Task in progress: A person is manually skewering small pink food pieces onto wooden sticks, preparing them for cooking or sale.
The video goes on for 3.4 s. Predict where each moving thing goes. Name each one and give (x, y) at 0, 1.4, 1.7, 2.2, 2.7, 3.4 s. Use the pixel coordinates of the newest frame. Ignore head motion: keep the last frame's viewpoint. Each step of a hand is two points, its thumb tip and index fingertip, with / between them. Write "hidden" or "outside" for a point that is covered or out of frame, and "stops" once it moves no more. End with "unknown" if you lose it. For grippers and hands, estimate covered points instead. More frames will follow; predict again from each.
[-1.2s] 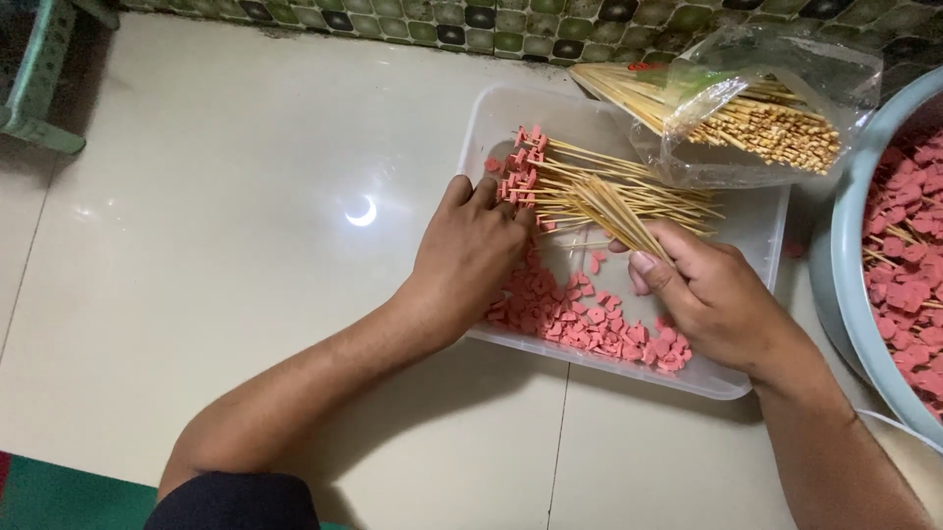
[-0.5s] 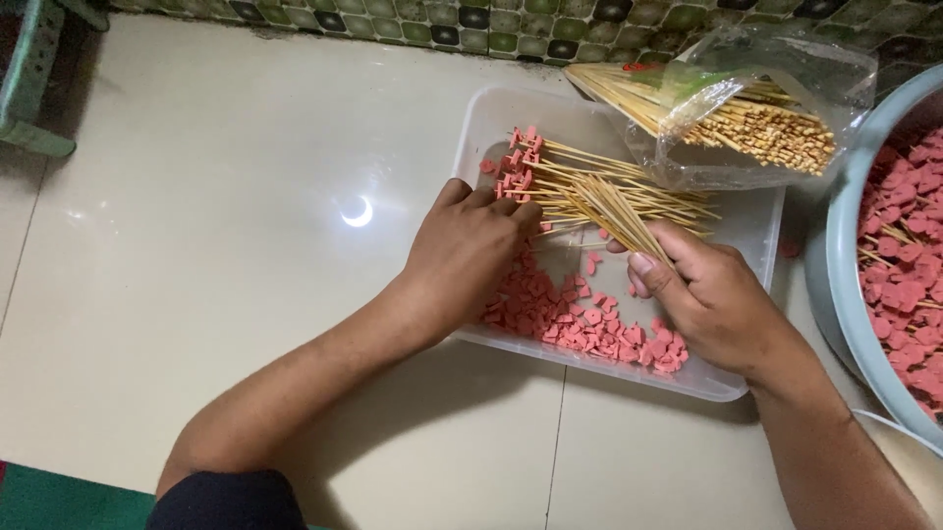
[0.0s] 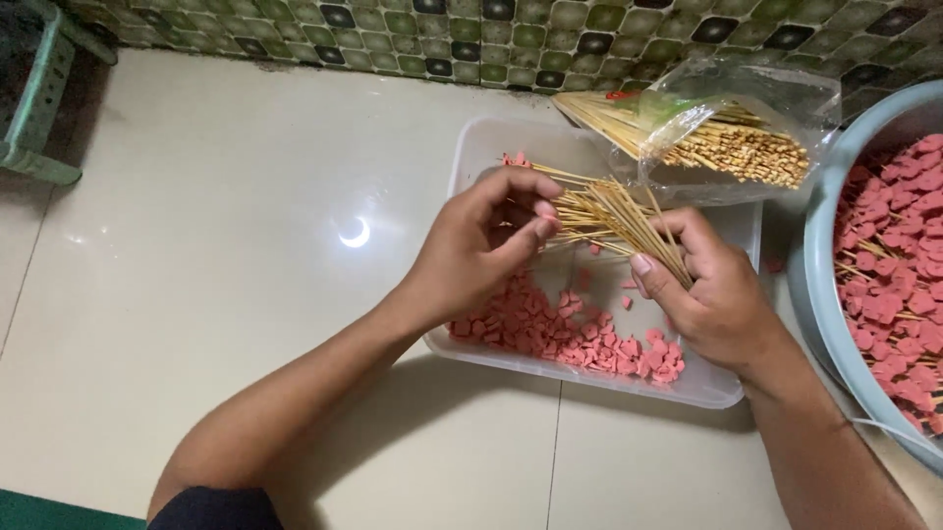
bundle of wooden skewers: (642, 236) (634, 242) (635, 244) (625, 244) (661, 235) (627, 218)
left hand: (551, 223)/(560, 196) (546, 221)/(552, 193) (556, 230)/(558, 194) (555, 246)/(584, 246) (537, 240)/(541, 246) (532, 211)/(527, 218)
right hand: (636, 263)/(642, 240) (630, 273)/(630, 262) (630, 274)/(628, 258) (626, 273)/(627, 292) (659, 259)/(671, 253) (621, 253)/(635, 282)

